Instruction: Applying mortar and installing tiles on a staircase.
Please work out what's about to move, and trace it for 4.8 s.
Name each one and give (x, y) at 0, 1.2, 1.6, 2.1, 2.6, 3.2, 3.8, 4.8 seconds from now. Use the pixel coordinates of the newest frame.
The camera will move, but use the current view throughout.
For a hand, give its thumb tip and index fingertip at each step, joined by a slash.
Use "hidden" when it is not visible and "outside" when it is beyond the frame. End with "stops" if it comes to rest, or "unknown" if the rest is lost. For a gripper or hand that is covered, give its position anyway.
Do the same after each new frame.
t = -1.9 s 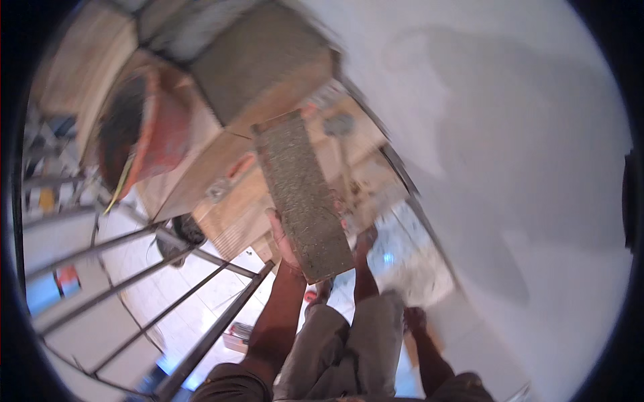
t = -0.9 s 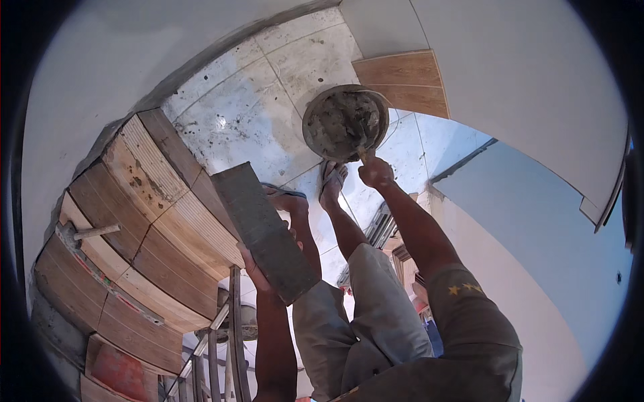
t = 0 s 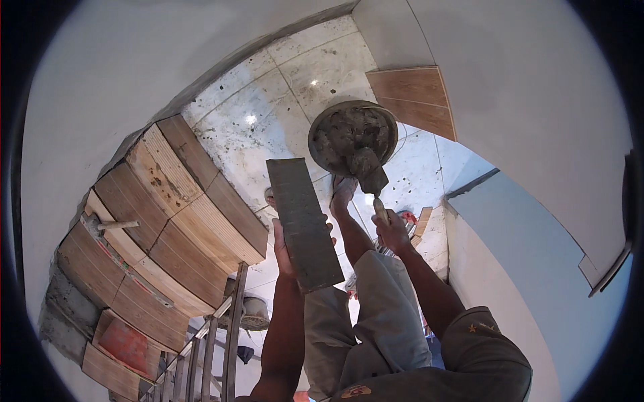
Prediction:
ribbed wood-look tile: (304, 223) (351, 196) (356, 201) (356, 195) (354, 188) (350, 177) (358, 199) (352, 202)
steel trowel with wooden handle: (374, 185) (385, 168) (387, 155) (378, 172) (390, 196) (412, 228) (379, 158) (379, 156)
left hand: (274, 221)/(315, 207) (325, 181)/(364, 180) (333, 183)/(369, 186) (329, 177)/(364, 179) (325, 169)/(348, 164) (322, 158)/(346, 153) (329, 174)/(368, 172) (325, 176)/(366, 177)
right hand: (374, 220)/(379, 221) (407, 207)/(409, 199) (401, 189)/(402, 183) (400, 205)/(400, 197) (409, 228)/(409, 218) (429, 254)/(430, 240) (393, 192)/(395, 178) (402, 197)/(401, 181)

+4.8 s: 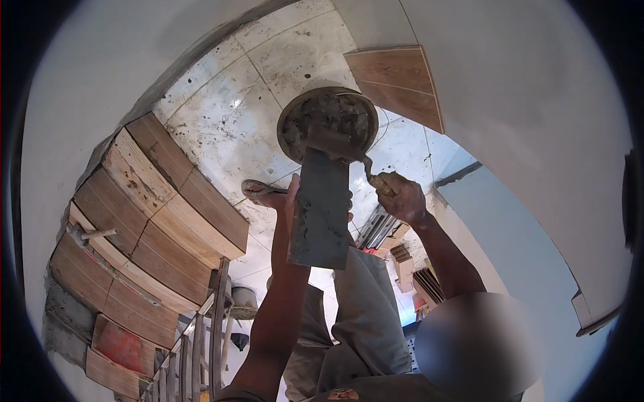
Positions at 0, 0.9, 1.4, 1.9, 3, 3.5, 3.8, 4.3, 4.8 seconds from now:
ribbed wood-look tile: (322, 203) (321, 189) (314, 204) (315, 199) (314, 186) (315, 187) (319, 186) (305, 186) (313, 197)
steel trowel with wooden handle: (351, 152) (366, 222) (356, 169) (349, 197) (387, 193) (400, 203) (376, 145) (359, 183) (358, 175)
left hand: (291, 175)/(339, 174) (288, 170)/(327, 164) (282, 175)/(335, 180) (280, 176)/(316, 169) (280, 167)/(317, 155) (285, 166)/(327, 160) (288, 166)/(330, 167) (280, 168)/(314, 169) (288, 175)/(324, 179)
right hand: (381, 193)/(380, 177) (399, 233)/(396, 214) (392, 196)/(387, 177) (384, 227)/(380, 210) (407, 233)/(409, 216) (422, 235)/(421, 217) (391, 193)/(395, 176) (388, 207)/(390, 192) (400, 193)/(393, 176)

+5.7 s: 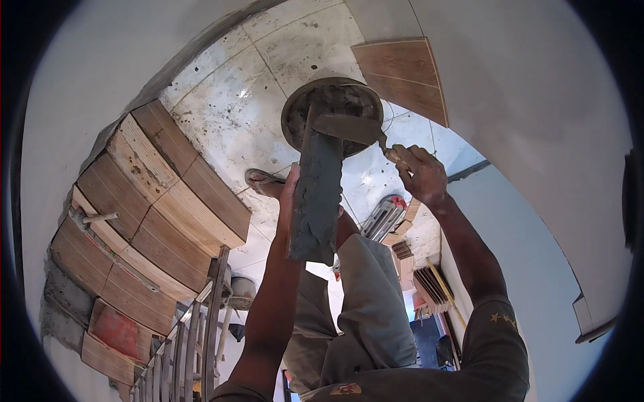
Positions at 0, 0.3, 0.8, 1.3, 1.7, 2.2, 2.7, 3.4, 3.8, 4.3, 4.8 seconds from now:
ribbed wood-look tile: (318, 187) (321, 187) (317, 178) (317, 180) (315, 180) (321, 187) (313, 210) (312, 205) (309, 200) (302, 197) (253, 205)
steel trowel with wooden handle: (363, 132) (360, 147) (357, 208) (368, 194) (371, 223) (361, 218) (360, 154) (377, 132) (373, 125) (375, 147) (352, 144)
left hand: (294, 164)/(331, 168) (295, 161)/(333, 165) (292, 155)/(326, 151) (284, 155)/(315, 142) (279, 157)/(308, 146) (285, 161)/(319, 153) (286, 178)/(336, 179) (280, 177)/(338, 180) (276, 183)/(331, 175) (260, 181)/(323, 168) (217, 212)/(256, 183)
right hand: (404, 168)/(400, 148) (401, 184)/(397, 166) (403, 231)/(397, 214) (380, 240)/(387, 219) (388, 253)/(393, 236) (397, 232)/(394, 218) (396, 183)/(391, 165) (396, 175)/(398, 156) (385, 173)/(392, 154) (388, 187)/(390, 171) (353, 174)/(356, 155)

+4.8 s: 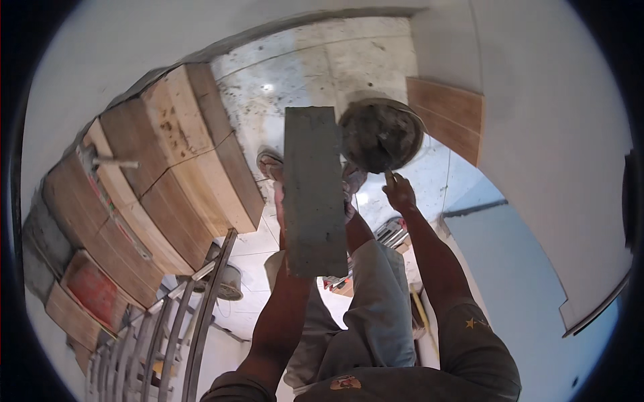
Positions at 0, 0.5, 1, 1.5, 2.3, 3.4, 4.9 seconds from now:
ribbed wood-look tile: (313, 191) (215, 193) (98, 236) (71, 211) (77, 203) stops
steel trowel with wooden handle: (385, 161) (389, 175) hidden hidden hidden hidden hidden
rubber mallet with wooden handle: (109, 162) (109, 162) (109, 162) (109, 162) (106, 158) (109, 155) (26, 230)
left hand: (272, 188)/(322, 171) (192, 212)/(206, 191) (98, 249)/(87, 246) (77, 226)/(65, 228) (76, 212)/(67, 211) (71, 203)/(63, 205) (74, 200)/(64, 205)
right hand: (380, 189)/(386, 172) (385, 177)/(394, 165) (263, 115)/(268, 98) (242, 89)/(244, 78) (139, 145)/(136, 136) (138, 132)/(132, 127) unknown

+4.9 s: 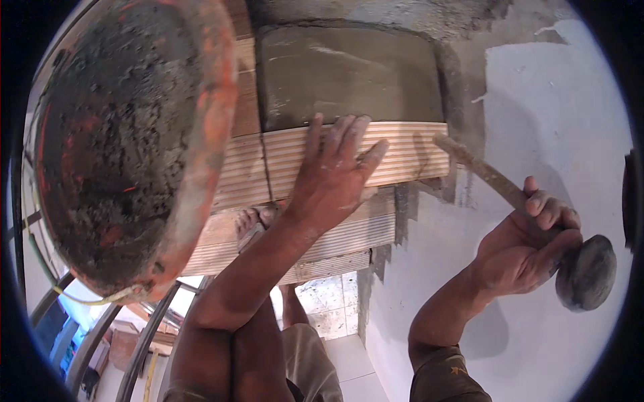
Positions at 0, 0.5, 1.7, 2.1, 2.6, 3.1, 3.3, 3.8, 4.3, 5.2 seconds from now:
rubber mallet with wooden handle: (528, 209) (510, 175) (500, 173) (504, 187) (506, 165) (519, 154) (516, 156) (499, 162) (476, 160) (440, 177)
left hand: (367, 188)/(384, 142) (374, 192)/(385, 144) (342, 198)/(338, 132) (287, 203)/(282, 143) (279, 203)/(280, 144) unknown
right hand: (573, 245)/(558, 215) (550, 180)/(530, 163) (505, 160)/(493, 152) (519, 193)/(511, 171) (514, 151)/(494, 143) (528, 135)/(505, 137) (529, 139)/(504, 140) (516, 145)/(496, 138) (504, 145)/(480, 141) (448, 166)/(429, 156)

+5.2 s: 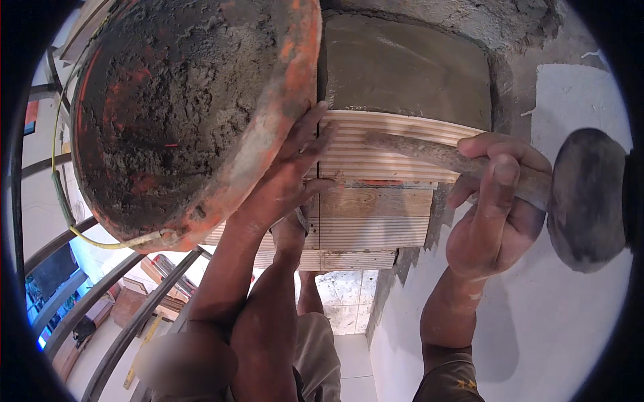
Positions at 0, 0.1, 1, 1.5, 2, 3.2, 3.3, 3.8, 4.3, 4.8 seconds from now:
rubber mallet with wooden handle: (493, 171) (477, 171) (464, 184) (441, 181) (454, 193) (527, 252) (535, 259) (540, 254) (540, 258) (406, 286)
left hand: (328, 191)/(334, 128) (330, 192)/(335, 128) (328, 190)/(321, 120) (325, 190)/(315, 125) (327, 190)/(319, 124) (390, 196)/(409, 135) (383, 188)/(404, 133) (382, 185)/(403, 133) (385, 186)/(405, 136) (408, 246)/(425, 230)
right hand: (502, 161)/(484, 150) (487, 160)/(470, 150) (465, 171)/(437, 169) (453, 180)/(432, 167) (432, 167)/(427, 158) (545, 272)/(546, 251) (543, 267)/(546, 248) (542, 247)/(544, 231) (544, 263)/(543, 245) (409, 271)/(401, 279)

